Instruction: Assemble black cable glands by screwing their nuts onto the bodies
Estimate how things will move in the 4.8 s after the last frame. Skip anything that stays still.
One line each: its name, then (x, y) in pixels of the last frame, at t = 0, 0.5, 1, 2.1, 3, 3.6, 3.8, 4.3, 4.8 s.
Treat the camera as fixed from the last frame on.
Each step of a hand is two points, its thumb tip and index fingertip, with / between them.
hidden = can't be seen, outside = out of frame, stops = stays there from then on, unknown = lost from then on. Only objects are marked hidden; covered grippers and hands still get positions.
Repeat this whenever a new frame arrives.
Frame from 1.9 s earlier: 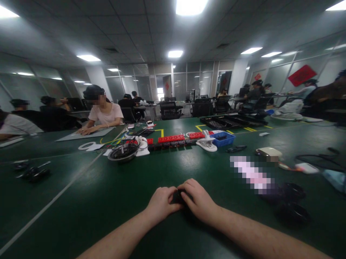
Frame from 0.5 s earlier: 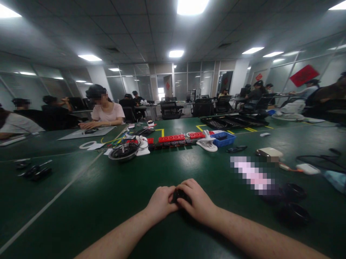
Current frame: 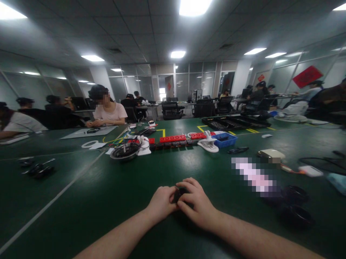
right hand: (181, 203)/(178, 206) (184, 192)/(187, 199) (180, 198)/(186, 193) (184, 199)/(180, 192) (182, 200)/(180, 194) (182, 201)/(176, 195) (179, 203)/(175, 200) (182, 198)/(182, 204) (180, 196)/(189, 196)

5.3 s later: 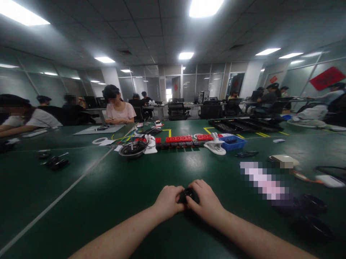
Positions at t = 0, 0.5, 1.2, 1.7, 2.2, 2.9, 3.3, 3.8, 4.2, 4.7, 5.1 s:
right hand: (189, 197)/(188, 193) (187, 203)/(186, 192) (189, 201)/(185, 192) (189, 201)/(185, 192) (192, 199)/(184, 192) (192, 196)/(194, 202) (187, 198)/(194, 194) (189, 199)/(189, 193) (189, 199)/(189, 193) stops

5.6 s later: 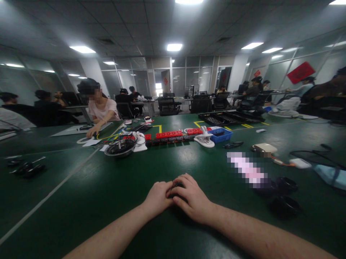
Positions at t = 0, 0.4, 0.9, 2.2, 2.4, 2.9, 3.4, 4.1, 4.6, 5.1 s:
right hand: (175, 198)/(171, 195) (176, 200)/(176, 202) (178, 188)/(184, 193) (179, 194)/(173, 186) (180, 194)/(174, 187) (178, 196)/(174, 185) (178, 196)/(174, 187) (176, 201)/(170, 197) (180, 190)/(177, 197) (178, 187)/(184, 192)

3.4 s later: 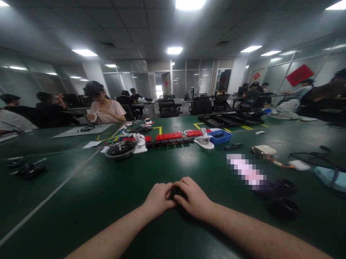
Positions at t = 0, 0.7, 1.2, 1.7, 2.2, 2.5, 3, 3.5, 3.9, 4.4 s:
right hand: (177, 197)/(173, 188) (175, 203)/(169, 199) (180, 191)/(177, 199) (178, 189)/(183, 194) (176, 195)/(180, 187) (174, 201)/(176, 188) (177, 197)/(174, 188) stops

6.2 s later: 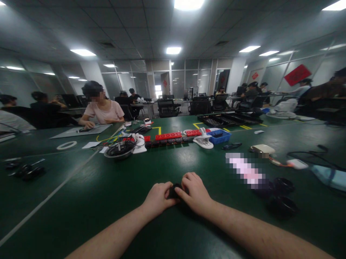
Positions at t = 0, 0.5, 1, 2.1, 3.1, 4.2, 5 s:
right hand: (176, 188)/(184, 192) (178, 189)/(177, 186) (177, 192)/(171, 189) (177, 198)/(172, 183) (178, 197)/(172, 186) (181, 190)/(182, 197) (180, 182)/(177, 187)

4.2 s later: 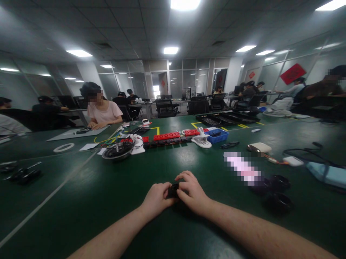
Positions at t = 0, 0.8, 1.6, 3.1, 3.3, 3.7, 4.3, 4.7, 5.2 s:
right hand: (179, 190)/(180, 197) (178, 182)/(176, 186) (175, 195)/(173, 189) (173, 200)/(168, 197) (174, 199)/(172, 201) (176, 189)/(180, 193) (177, 186)/(176, 184) (177, 186)/(173, 186) (174, 198)/(175, 187)

